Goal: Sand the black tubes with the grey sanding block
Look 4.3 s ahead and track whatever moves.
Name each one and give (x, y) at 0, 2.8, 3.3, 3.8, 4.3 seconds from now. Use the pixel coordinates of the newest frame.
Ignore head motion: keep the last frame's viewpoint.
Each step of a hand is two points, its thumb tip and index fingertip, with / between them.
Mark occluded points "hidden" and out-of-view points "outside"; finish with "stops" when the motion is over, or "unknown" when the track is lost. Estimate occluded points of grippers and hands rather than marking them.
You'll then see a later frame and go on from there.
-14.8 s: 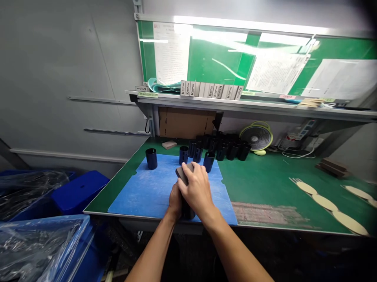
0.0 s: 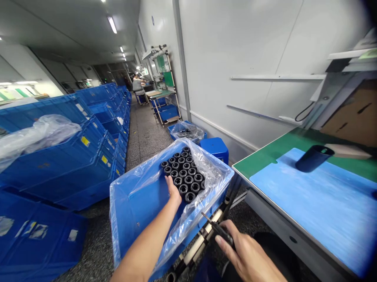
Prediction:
black tube: (313, 158) (313, 158) (329, 181) outside outside
black air blow gun: (222, 233) (280, 217) (275, 213) (271, 210) (271, 210)
right hand: (221, 236)/(219, 230) (291, 232)/(293, 216) outside unknown

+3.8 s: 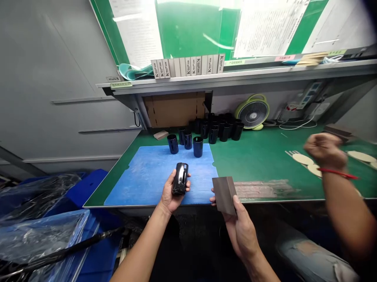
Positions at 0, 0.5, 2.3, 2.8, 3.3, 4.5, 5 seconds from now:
grey sanding block: (225, 195) (226, 188) (201, 180) (185, 166) (181, 159) (182, 161) (190, 179)
black tube: (180, 179) (189, 177) (187, 183) hidden hidden hidden hidden
left hand: (177, 171)/(187, 171) (186, 167)/(192, 167) (173, 164)/(188, 169) unknown
right hand: (235, 196)/(220, 190) (236, 189)/(220, 183) (195, 185)/(196, 168) (182, 178)/(179, 164) (183, 175)/(181, 161) (184, 179)/(183, 163) (186, 180)/(185, 164)

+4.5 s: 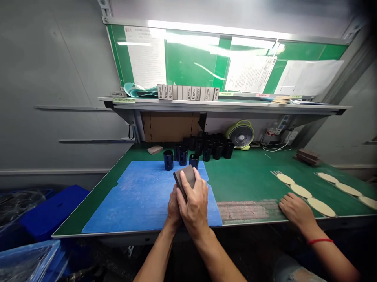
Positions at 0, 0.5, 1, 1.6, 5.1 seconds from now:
grey sanding block: (185, 180) (193, 200) (205, 195) (211, 195) (187, 201)
black tube: hidden hidden (193, 208) (190, 205) (180, 195)
right hand: (186, 200)/(187, 182) (188, 201)/(188, 184) (196, 198)/(201, 182) (210, 199)/(218, 183) (180, 203)/(177, 185)

